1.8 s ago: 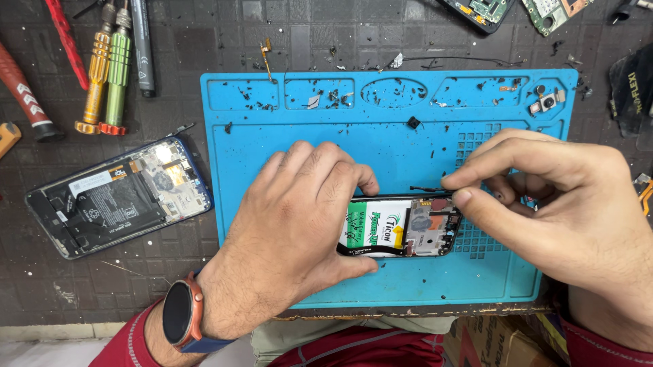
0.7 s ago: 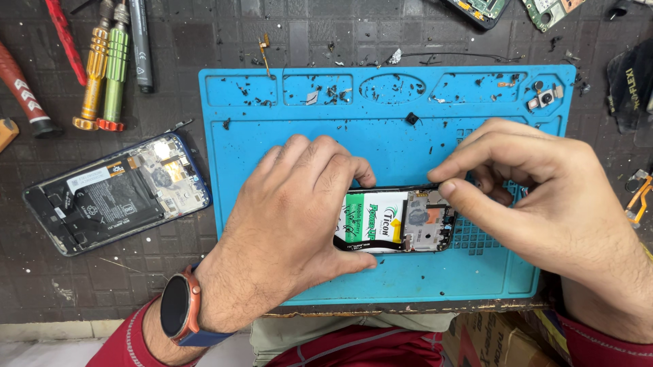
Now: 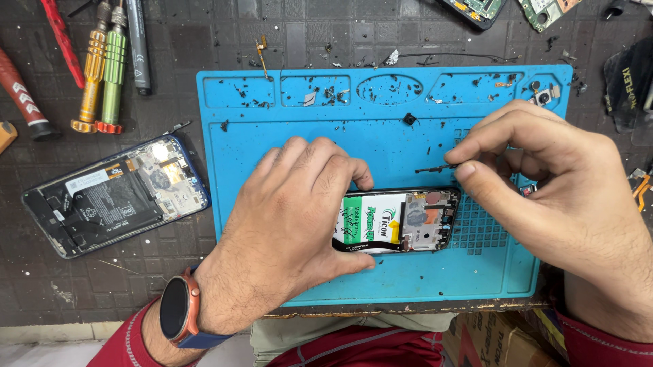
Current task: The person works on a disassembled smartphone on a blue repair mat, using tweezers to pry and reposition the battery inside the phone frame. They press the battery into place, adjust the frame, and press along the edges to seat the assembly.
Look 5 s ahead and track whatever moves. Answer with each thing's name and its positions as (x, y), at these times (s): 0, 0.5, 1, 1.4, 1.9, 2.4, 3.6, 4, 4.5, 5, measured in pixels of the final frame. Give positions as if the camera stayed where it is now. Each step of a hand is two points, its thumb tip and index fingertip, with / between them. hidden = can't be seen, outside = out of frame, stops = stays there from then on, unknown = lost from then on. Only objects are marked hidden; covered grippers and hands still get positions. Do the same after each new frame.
thin black plastic side-button strip: (435, 168) (434, 167) (429, 179) (421, 190) (405, 185) (403, 188) (395, 190) (390, 180) stops
left hand: (366, 267)/(360, 185) (365, 267)/(359, 183) (361, 266)/(358, 178) (362, 267)/(357, 175) (370, 252)/(362, 173) (376, 199)/(371, 185) (377, 200)/(374, 184) (366, 200)/(373, 176) (362, 199)/(369, 179) (364, 204)/(376, 182)
right hand: (467, 171)/(461, 157) (466, 171)/(457, 156) (459, 177)/(451, 159) (455, 185)/(447, 167) (440, 191)/(441, 171) (436, 198)/(437, 173) (415, 204)/(416, 185) (420, 195)/(414, 177) (415, 200)/(409, 179) (413, 198)/(408, 184)

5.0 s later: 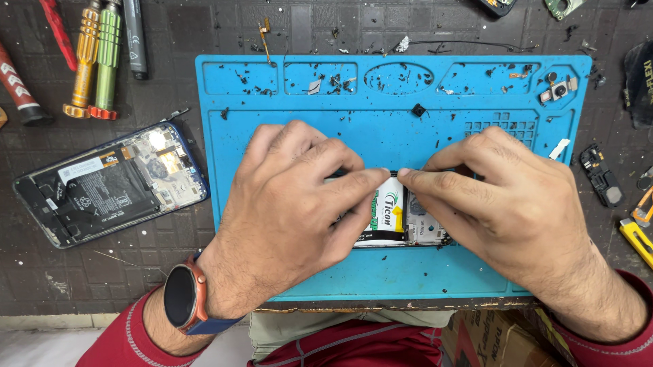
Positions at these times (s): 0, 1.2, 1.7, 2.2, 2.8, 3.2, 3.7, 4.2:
left hand: (367, 198)/(379, 176) (363, 205)/(381, 187) (371, 200)/(382, 185) (369, 200)/(392, 175) (370, 199)/(403, 170) (373, 196)/(401, 169) (369, 202)/(386, 172) (381, 197)/(391, 163)
right hand: (417, 193)/(412, 179) (439, 199)/(424, 176) (441, 197)/(425, 173) (446, 197)/(427, 174) (454, 185)/(435, 167) (450, 187)/(428, 169) (448, 173)/(441, 158) (439, 175)/(435, 158)

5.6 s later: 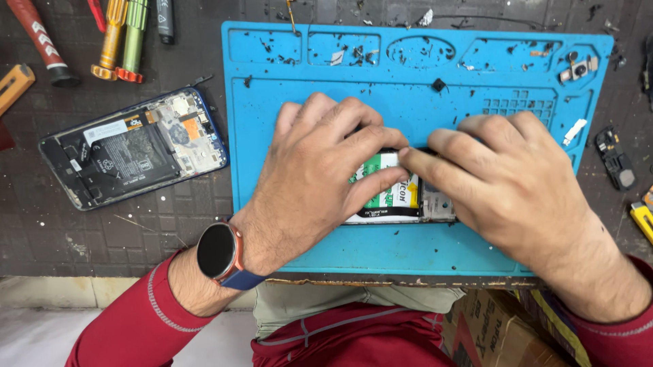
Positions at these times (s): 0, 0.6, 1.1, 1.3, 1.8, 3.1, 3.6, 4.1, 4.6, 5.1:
right hand: (444, 176)/(408, 152) (457, 161)/(448, 144) (452, 163)/(445, 144) (456, 167)/(431, 149) (452, 168)/(424, 152) (451, 156)/(440, 132) (454, 167)/(430, 148) (446, 171)/(423, 156) (450, 167)/(439, 154) (459, 180)/(427, 152)

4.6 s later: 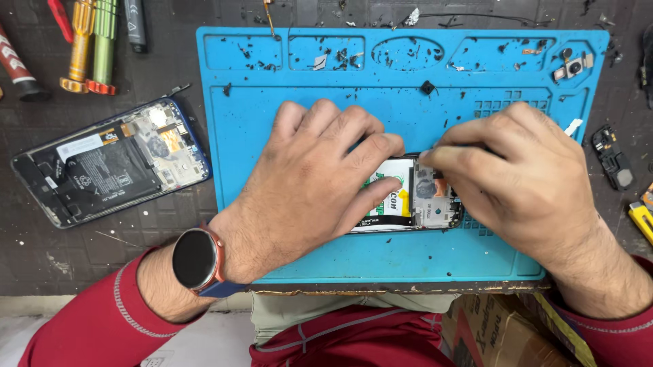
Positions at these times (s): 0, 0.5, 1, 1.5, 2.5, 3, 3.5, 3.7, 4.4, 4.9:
left hand: (392, 188)/(394, 144) (392, 186)/(396, 143) (394, 186)/(394, 145) (393, 184)/(392, 141) (391, 182)/(390, 140) (392, 183)/(388, 141) (389, 234)/(383, 144) (378, 236)/(377, 143) (381, 244)/(388, 165) (383, 244)/(388, 162)
right hand: (445, 166)/(433, 154) (455, 180)/(421, 153) (459, 168)/(425, 155) (474, 154)/(434, 137) (469, 149)/(450, 133) (424, 151)/(431, 135) (443, 162)/(439, 137) (441, 170)/(436, 145) (442, 195)/(426, 170) (432, 192)/(423, 168)

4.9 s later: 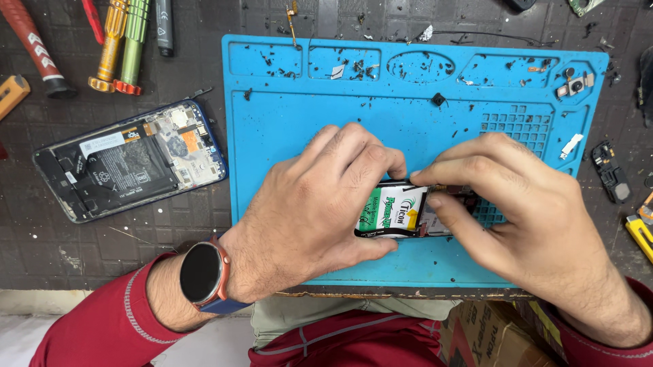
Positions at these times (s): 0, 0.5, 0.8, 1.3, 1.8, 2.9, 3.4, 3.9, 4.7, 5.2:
opened black smartphone with white-green Ticon battery: (383, 209) (392, 212) (410, 218) (428, 217) (434, 198) (427, 209) (425, 200) (424, 203) (415, 203) (405, 212)
left hand: (387, 249)/(395, 170) (390, 251)/(397, 175) (399, 227)/(406, 195) (385, 176)/(431, 209) (398, 205)/(423, 156) (408, 218)/(441, 177) (405, 206)/(428, 166) (404, 214)/(429, 171) (397, 208)/(421, 168) (386, 204)/(406, 159)
right hand: (436, 201)/(428, 176) (427, 202)/(434, 187) (443, 192)/(467, 141) (455, 187)/(469, 137) (454, 182)/(476, 154) (440, 192)/(477, 187) (442, 187)/(462, 161) (444, 185)/(453, 164) (451, 182)/(451, 160) (462, 168)/(450, 152)

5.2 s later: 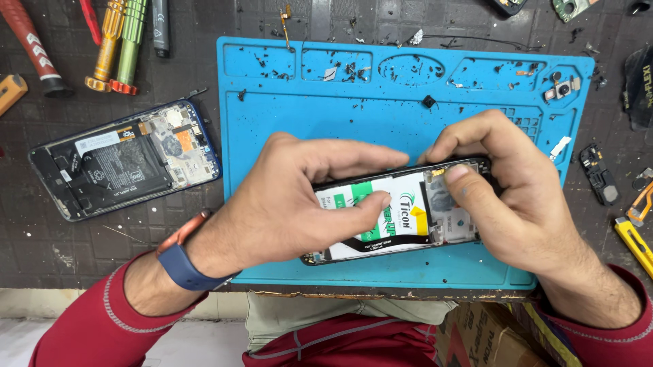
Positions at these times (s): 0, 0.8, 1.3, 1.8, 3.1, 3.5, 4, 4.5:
opened black smartphone with white-green Ticon battery: (399, 214) (389, 215) (398, 211) (435, 187) (424, 216) (428, 211) (408, 219) (402, 156)
left hand: (379, 205)/(399, 161) (377, 205)/(398, 177) (385, 199)/(396, 163) (373, 170)/(402, 169) (378, 205)/(388, 192) (386, 207)/(404, 171) (373, 181)/(397, 157) (378, 188)/(370, 113)
right hand: (455, 171)/(443, 155) (454, 175)/(431, 165) (458, 178)/(453, 143) (452, 159)/(465, 134) (436, 181)/(437, 166) (448, 167)/(454, 146) (475, 166)/(452, 120) (441, 161)/(431, 125)

